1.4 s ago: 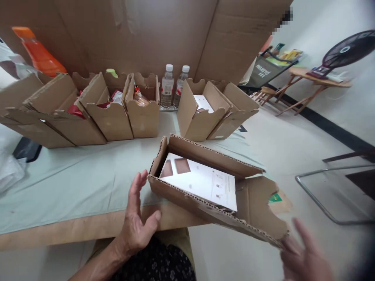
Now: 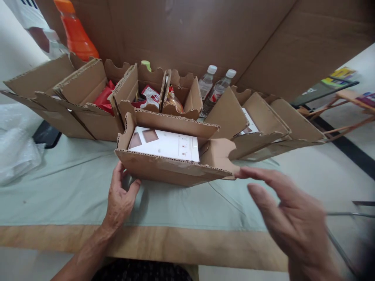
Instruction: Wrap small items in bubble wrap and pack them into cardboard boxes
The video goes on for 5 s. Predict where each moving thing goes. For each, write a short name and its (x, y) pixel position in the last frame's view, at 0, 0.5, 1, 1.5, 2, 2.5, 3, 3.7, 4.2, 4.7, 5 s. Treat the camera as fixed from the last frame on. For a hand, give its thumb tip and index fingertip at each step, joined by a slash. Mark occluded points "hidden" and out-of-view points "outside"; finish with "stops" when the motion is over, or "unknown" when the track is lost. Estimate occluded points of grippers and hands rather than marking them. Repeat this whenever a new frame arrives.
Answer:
bubble wrap sheet: (22, 156) (22, 156) (7, 149) (82, 170) (148, 228) (174, 240) (156, 210) (161, 206) (198, 257) (195, 237) (195, 225)
left hand: (139, 177)/(127, 158) (142, 175)/(127, 152) (10, 155)/outside (21, 195)/(31, 186) (127, 223)/(146, 209) (137, 251)/(141, 243) (123, 238)/(138, 220) (125, 209)/(121, 208) (185, 213)/(198, 199) (182, 275)/(195, 269) (185, 240)/(190, 217)
right hand: (239, 181)/(233, 166) (200, 185)/(204, 161) (188, 202)/(189, 192) (181, 211)/(183, 194) (168, 228)/(168, 222) (214, 230)/(210, 243) (202, 227)/(190, 219) (188, 209)/(188, 202) outside/(214, 264) outside/(231, 269) outside/(214, 270)

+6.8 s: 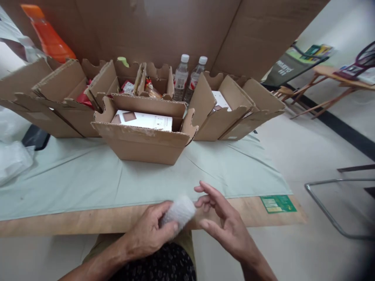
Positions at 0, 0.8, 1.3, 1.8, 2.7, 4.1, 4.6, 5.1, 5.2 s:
cardboard box with white carton: (145, 131) (145, 131) (145, 131) (145, 131) (187, 134) (201, 133) (206, 132) (201, 125) (202, 127)
bubble wrap sheet: (179, 212) (182, 125) (180, 127) (180, 127) (236, 127) hidden hidden hidden hidden
left hand: (177, 217)/(181, 216) (157, 198)/(165, 187) (136, 251)/(147, 212) (99, 161)/(89, 139) (148, 192)/(123, 149) (186, 204)/(199, 180) (175, 171)/(174, 151) (170, 161)/(170, 150) (171, 164)/(171, 153)
right hand: (192, 216)/(190, 191) (186, 118)/(187, 122) (201, 114)/(196, 112) (203, 162)/(200, 149) (219, 169)/(229, 142) unknown

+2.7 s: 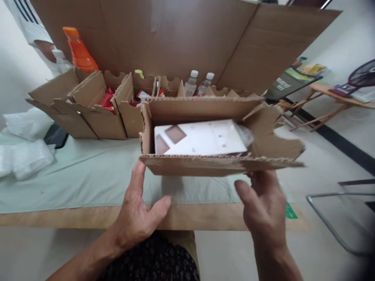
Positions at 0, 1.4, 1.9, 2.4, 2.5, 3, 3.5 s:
cardboard box with white carton: (208, 140) (212, 140) (212, 140) (207, 134) (207, 136) (205, 117) (196, 100)
left hand: (168, 189)/(148, 151) (195, 204)/(209, 182) (186, 173)/(185, 155) (181, 164)/(181, 154) (182, 167)/(182, 157) (187, 139)/(183, 133) (156, 192)/(166, 186)

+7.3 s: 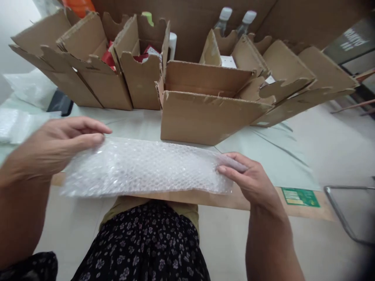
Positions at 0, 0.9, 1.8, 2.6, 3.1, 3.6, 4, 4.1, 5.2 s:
bubble wrap sheet: (149, 168) (179, 159) (146, 170) (137, 146) (132, 148) (129, 151) (133, 158) (133, 158) (131, 165)
left hand: (102, 136)/(102, 128) (154, 172)/(160, 154) (125, 124)/(124, 106) (129, 163)/(126, 145) (133, 177)/(131, 157) (125, 170)/(129, 161) (127, 178)/(131, 169) (128, 173)/(131, 166) (128, 163)/(121, 151)
right hand: (216, 164)/(214, 161) (229, 167)/(226, 158) (165, 202)/(163, 181) (159, 170)/(154, 157) (150, 171)/(142, 170) (150, 174)/(141, 169) (145, 171)/(139, 168) (147, 168)/(141, 163) (148, 173)/(143, 166)

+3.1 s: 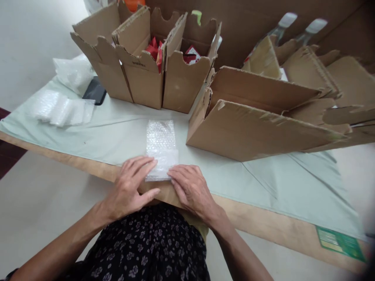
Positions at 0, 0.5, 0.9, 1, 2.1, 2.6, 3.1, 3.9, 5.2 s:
cardboard box with cracker bag: (261, 119) (261, 119) (261, 119) (261, 119) (261, 119) (261, 119) (261, 122) (269, 117) (205, 154)
bubble wrap sheet: (161, 151) (157, 153) (160, 162) (160, 162) (158, 169) (243, 190) (238, 150) (232, 102) (177, 132)
left hand: (156, 181)/(159, 161) (149, 171)/(153, 163) (151, 181)/(156, 173) (152, 175)/(156, 169) (156, 167)/(145, 150) (207, 170)/(209, 123) (212, 138)/(228, 137) (208, 138)/(196, 92) (168, 167)/(157, 141)
right hand: (174, 179)/(165, 175) (175, 182)/(167, 175) (171, 178)/(163, 173) (173, 176)/(166, 168) (173, 181)/(168, 172) (260, 200)/(251, 191) unknown

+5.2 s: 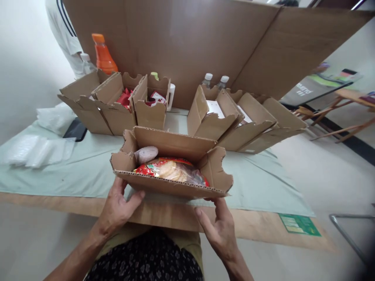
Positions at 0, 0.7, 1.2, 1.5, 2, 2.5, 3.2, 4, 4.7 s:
cardboard box with cracker bag: (170, 168) (181, 167) (195, 165) (196, 161) (199, 143) (187, 122) (188, 108) stops
bubble wrap sheet: (146, 155) (157, 173) (175, 143) (177, 139) (190, 129) (190, 113) (188, 104) stops
cardboard box with red-white pouch: (151, 105) (151, 105) (151, 105) (151, 105) (151, 105) (151, 105) (151, 105) (154, 118) (186, 158)
left hand: (143, 185)/(132, 165) (150, 227)/(157, 212) (159, 170)/(149, 147) (171, 185)/(160, 158) (183, 185)/(173, 150) (167, 147)/(168, 140) (154, 159)/(157, 152) (125, 148)/(124, 143) (154, 176)/(151, 166)
right hand: (198, 205)/(202, 193) (204, 171)/(211, 156) unknown

